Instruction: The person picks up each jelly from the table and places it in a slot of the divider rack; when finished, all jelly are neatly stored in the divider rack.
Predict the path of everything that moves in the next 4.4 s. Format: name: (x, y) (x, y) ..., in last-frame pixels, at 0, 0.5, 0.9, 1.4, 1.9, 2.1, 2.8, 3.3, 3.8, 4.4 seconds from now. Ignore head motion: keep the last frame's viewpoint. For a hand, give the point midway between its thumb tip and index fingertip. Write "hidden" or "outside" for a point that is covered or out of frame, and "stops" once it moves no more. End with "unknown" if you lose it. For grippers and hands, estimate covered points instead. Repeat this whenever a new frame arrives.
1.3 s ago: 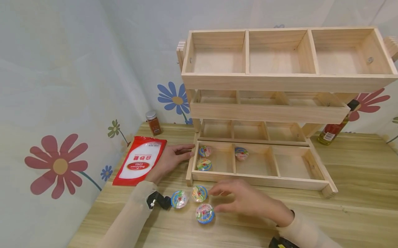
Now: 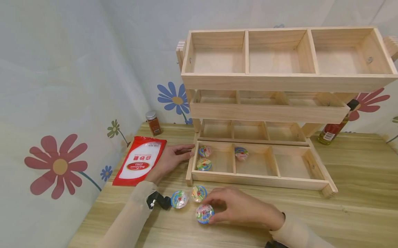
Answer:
pink jelly cup: (205, 214) (205, 215) (206, 216) (212, 210) (226, 183) (232, 175) (243, 163) (247, 161) (248, 162) (247, 164)
right hand: (200, 211) (199, 212) (200, 213) (205, 209) (221, 184) (227, 175) (236, 163) (240, 162) stops

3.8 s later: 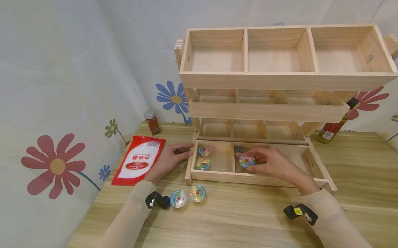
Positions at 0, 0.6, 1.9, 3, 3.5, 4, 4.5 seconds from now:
right hand: (242, 161) (241, 163) (238, 163) (241, 162) (237, 160) (222, 169) (207, 178)

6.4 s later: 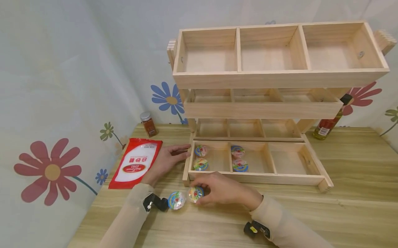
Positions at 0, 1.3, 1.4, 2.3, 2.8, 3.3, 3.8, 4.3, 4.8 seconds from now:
yellow jelly cup: (197, 194) (245, 159) (249, 157) (275, 145) (279, 147) (279, 150) stops
right hand: (190, 194) (238, 159) (243, 157) (268, 144) (271, 146) (271, 148) stops

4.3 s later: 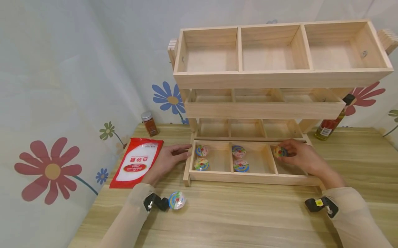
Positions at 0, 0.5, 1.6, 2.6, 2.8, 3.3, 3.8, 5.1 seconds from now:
right hand: (272, 151) (272, 151) (277, 148) (239, 159) (228, 164) (203, 176) (184, 185) (173, 198)

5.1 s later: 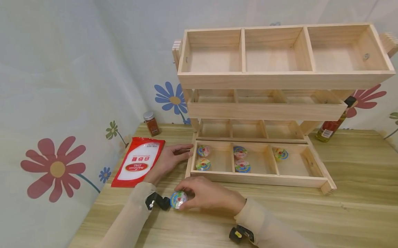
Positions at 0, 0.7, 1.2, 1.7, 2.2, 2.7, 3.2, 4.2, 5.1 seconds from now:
white jelly cup: (178, 200) (181, 199) (190, 191) (205, 180) (221, 172) (243, 163) (268, 157) (287, 161) (287, 164)
right hand: (175, 198) (177, 198) (184, 190) (200, 180) (216, 173) (237, 163) (261, 155) (281, 159) (280, 162)

